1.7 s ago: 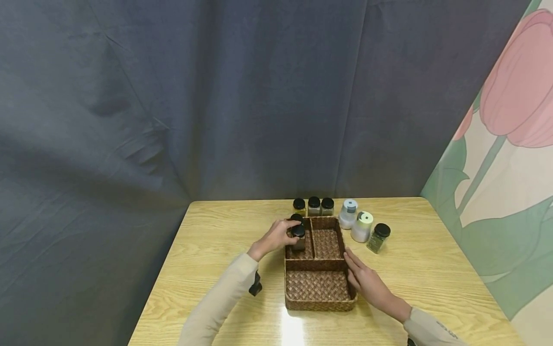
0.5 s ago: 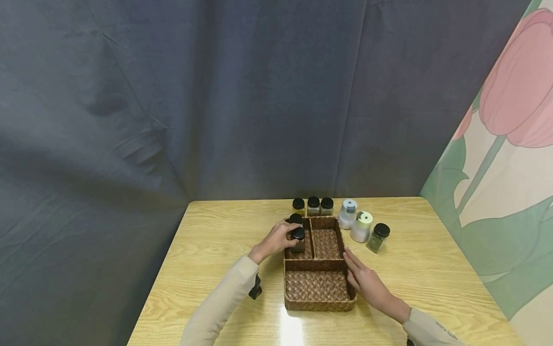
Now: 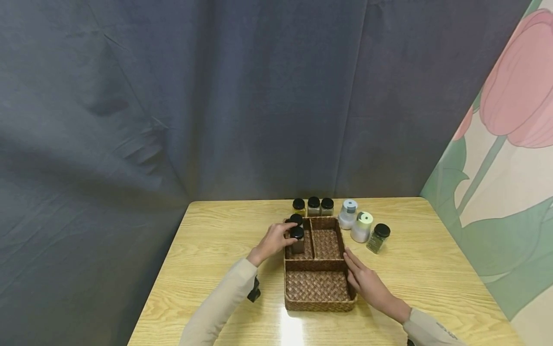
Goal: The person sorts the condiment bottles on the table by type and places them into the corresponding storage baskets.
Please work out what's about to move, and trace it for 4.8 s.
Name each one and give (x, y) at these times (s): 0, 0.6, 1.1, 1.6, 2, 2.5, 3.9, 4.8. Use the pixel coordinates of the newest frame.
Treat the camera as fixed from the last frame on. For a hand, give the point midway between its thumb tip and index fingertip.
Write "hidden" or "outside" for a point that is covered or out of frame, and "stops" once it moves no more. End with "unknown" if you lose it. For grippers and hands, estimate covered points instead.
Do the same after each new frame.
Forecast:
left hand: (304, 232) (305, 234) (304, 233) (305, 232) (302, 229) (301, 224) (305, 206) (305, 203)

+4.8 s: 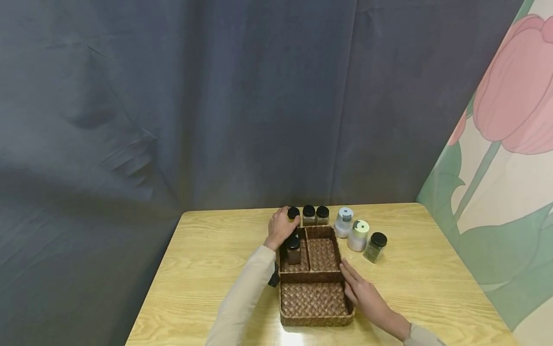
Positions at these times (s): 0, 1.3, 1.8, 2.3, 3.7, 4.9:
black-lidded jar of yellow spice: (294, 215) (294, 217) (294, 217) (291, 214) (282, 210) (282, 219)
left hand: (300, 211) (303, 213) (303, 214) (299, 212) (290, 203) (288, 208)

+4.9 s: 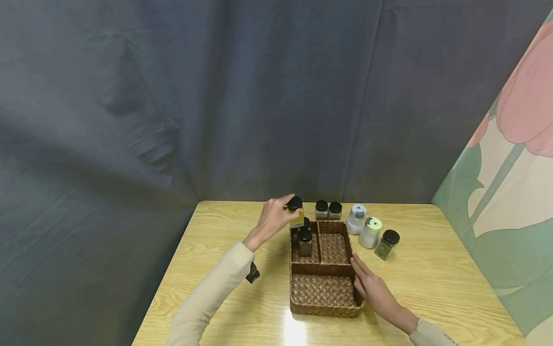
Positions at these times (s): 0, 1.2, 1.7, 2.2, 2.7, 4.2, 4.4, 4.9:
black-lidded jar of yellow spice: (296, 211) (301, 224) (302, 229) (304, 234) (307, 242) (307, 250) stops
left hand: (303, 201) (309, 214) (310, 218) (313, 224) (316, 232) (315, 244) (316, 246) (314, 249)

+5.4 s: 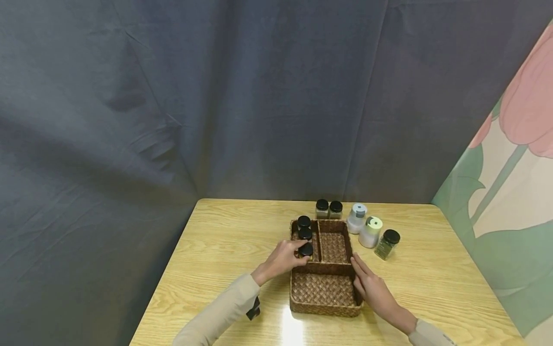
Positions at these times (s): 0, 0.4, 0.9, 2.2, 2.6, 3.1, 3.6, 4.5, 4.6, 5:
left hand: (315, 248) (315, 248) (315, 249) (306, 247) (300, 247) stops
right hand: (360, 267) (359, 267) (359, 267) (362, 264) (362, 263) (362, 258) (368, 240) (377, 224) stops

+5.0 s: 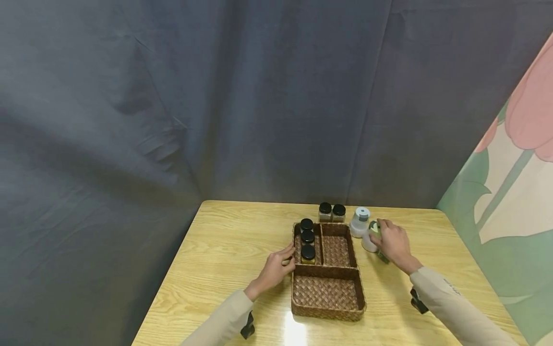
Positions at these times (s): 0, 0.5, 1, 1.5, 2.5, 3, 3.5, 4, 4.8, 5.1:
shaker with pale green lid: (372, 236) (372, 237) (370, 239) (371, 239) (369, 237) (366, 236) (364, 226) (351, 222) (337, 229) (336, 232)
right hand: (381, 227) (382, 229) (380, 233) (381, 233) (378, 230) (375, 228) (372, 218) (360, 213) (343, 220) (343, 222)

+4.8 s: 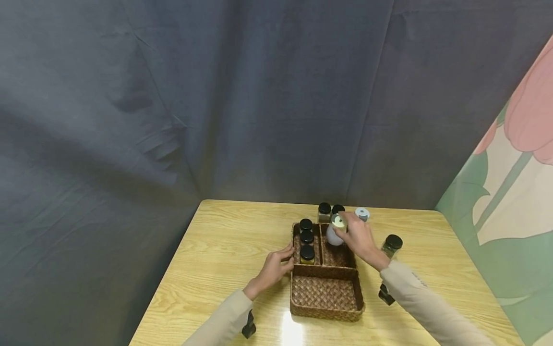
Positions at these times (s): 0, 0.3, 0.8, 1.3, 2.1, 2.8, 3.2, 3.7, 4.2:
right hand: (343, 220) (342, 223) (341, 225) (342, 226) (341, 226) (341, 226) (343, 227) (345, 227) (354, 222)

